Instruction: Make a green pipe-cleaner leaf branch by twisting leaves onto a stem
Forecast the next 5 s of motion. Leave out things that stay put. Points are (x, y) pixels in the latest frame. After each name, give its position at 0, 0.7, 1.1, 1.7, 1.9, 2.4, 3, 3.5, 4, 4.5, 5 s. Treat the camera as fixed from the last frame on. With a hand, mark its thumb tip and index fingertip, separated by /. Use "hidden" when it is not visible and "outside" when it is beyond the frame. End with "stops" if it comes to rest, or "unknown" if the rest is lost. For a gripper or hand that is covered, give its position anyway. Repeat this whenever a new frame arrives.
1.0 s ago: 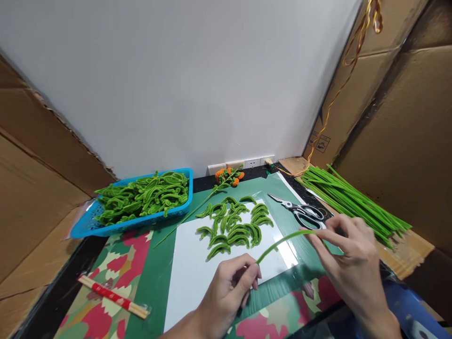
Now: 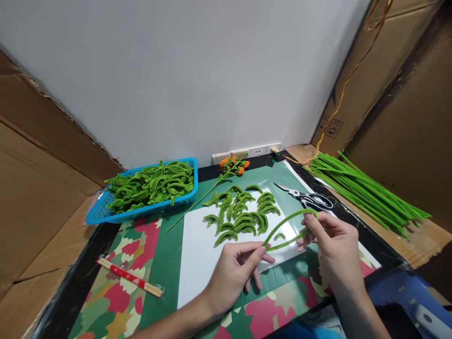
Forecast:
green pipe cleaner: (297, 227) (301, 232) (299, 231) (297, 230) (296, 231) (295, 230) (292, 231) (291, 232) (288, 234) (281, 237) (282, 237)
left hand: (268, 246)/(273, 260) (269, 249)/(269, 262) (270, 252)/(268, 268) (273, 255)/(269, 267) (272, 254)/(269, 267) (274, 257)/(271, 280) (276, 262)/(272, 273) (277, 263)/(274, 274) (282, 276)/(270, 282) (278, 282)/(265, 283) (276, 275)/(269, 286)
right hand: (303, 217)/(303, 224) (327, 222)/(315, 227) (319, 224)/(309, 220) (313, 217)/(308, 222) (311, 216)/(308, 220) (312, 211)/(306, 212) (308, 211)/(301, 212) (304, 212)/(297, 213) (302, 206)/(296, 207) (293, 204)/(293, 204) (295, 206)/(294, 206)

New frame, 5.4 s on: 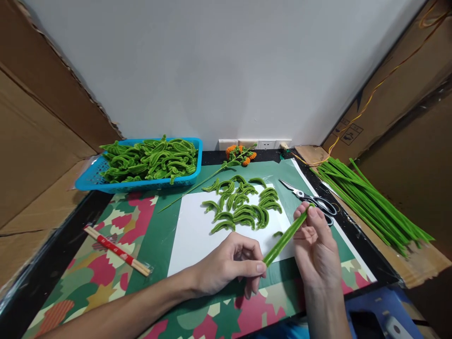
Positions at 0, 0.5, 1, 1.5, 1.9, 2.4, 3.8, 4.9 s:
green pipe cleaner: (286, 237) (284, 238) (286, 245) (285, 241) (284, 238) (312, 194) (272, 244) (270, 248)
left hand: (272, 268)/(262, 280) (276, 280)/(260, 280) (273, 289)/(256, 285) (271, 275)/(252, 273) (269, 275)/(252, 270) (266, 245)/(268, 235) (258, 233)/(253, 242) (263, 242)/(259, 244)
right hand: (309, 209)/(312, 210) (306, 207)/(303, 207) (306, 213)/(300, 211) (306, 212)/(307, 217) (306, 212)/(305, 216) (328, 222)/(331, 221) (272, 245)/(265, 242) (269, 244)/(265, 267)

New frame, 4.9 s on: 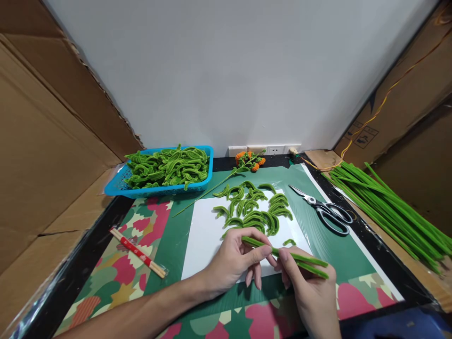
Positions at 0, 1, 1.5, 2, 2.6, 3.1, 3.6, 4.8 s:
green pipe cleaner: (282, 254) (282, 248) (279, 252) (274, 252) (275, 263) (276, 270) (275, 262) (277, 260)
left hand: (274, 247)/(270, 249) (271, 239)/(265, 248) (274, 244)/(265, 250) (274, 248)/(265, 252) (280, 264)/(269, 270) (282, 266)/(269, 270) (281, 258)/(269, 261) (276, 259)/(273, 260)
right hand: (281, 250)/(277, 274) (295, 251)/(293, 245) (303, 260)/(289, 260) (283, 259)/(278, 263) (281, 278)/(276, 289) (283, 275)/(285, 291) (285, 270)/(282, 275) (289, 270)/(278, 263)

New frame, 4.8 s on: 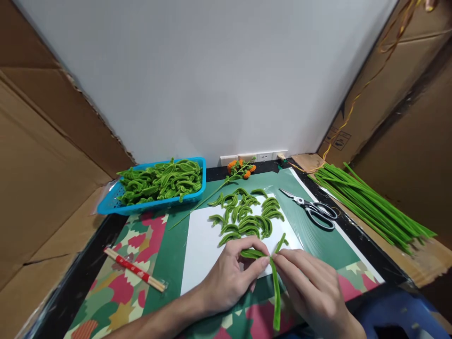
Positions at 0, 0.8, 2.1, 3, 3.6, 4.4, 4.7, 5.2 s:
green pipe cleaner: (272, 259) (277, 249) (276, 257) (282, 272) (290, 261) (278, 265) (276, 274) (277, 267)
left hand: (271, 258)/(269, 260) (277, 250)/(271, 254) (277, 257)/(269, 261) (280, 262)/(274, 267) (277, 248)/(269, 254) (278, 257)/(280, 268) (279, 257)/(283, 267) (290, 274)/(281, 279)
right hand: (284, 266)/(273, 261) (299, 265)/(283, 259) (279, 260)/(279, 276) (279, 267)/(278, 284) (292, 260)/(285, 268) (266, 270)/(274, 293) (275, 258)/(277, 273) (273, 248)/(278, 259)

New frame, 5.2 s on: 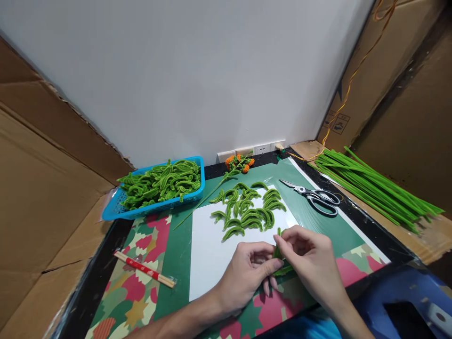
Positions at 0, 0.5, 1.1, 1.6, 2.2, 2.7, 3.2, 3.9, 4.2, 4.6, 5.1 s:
green pipe cleaner: (279, 257) (272, 249) (268, 249) (267, 248) (262, 243) (264, 246) (259, 246) (261, 239) (264, 249) stops
left hand: (291, 262)/(284, 268) (280, 248)/(278, 256) (268, 240)/(266, 252) (268, 241)/(268, 256) (266, 238)/(266, 240) (269, 241)/(268, 246) (272, 244)/(270, 250) (268, 238)/(268, 242) (269, 238)/(268, 250) (270, 240)/(267, 251) (272, 245)/(267, 255)
right hand: (273, 239)/(279, 249) (278, 239)/(280, 232) (275, 244)/(273, 242) (272, 243)/(271, 245) (270, 244)/(269, 239) (273, 244)/(271, 240) (272, 241)/(267, 247) (274, 242)/(266, 237) (277, 247)/(272, 250) (278, 249)/(269, 253) (278, 252)/(269, 258)

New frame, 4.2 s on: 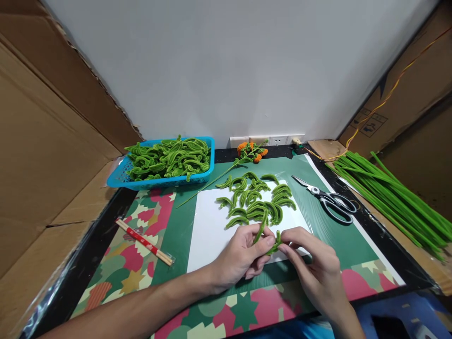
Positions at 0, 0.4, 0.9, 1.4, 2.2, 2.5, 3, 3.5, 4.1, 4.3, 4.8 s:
left hand: (278, 235)/(273, 246) (279, 236)/(271, 247) (280, 243)/(271, 251) (281, 243)/(275, 245) (279, 237)/(272, 239) (280, 240)/(271, 240) (281, 241)/(271, 241) (280, 240)/(272, 240) (283, 244)/(276, 248) (285, 248)/(281, 252) (278, 237)/(273, 242)
right hand: (284, 245)/(279, 248) (285, 247)/(275, 250) (283, 250)/(275, 255) (287, 246)/(279, 245) (286, 246)/(281, 245) (281, 248)/(279, 252) (281, 246)/(280, 256) (281, 246)/(279, 254) (290, 245)/(282, 224) (293, 244)/(273, 224) (290, 243)/(279, 230)

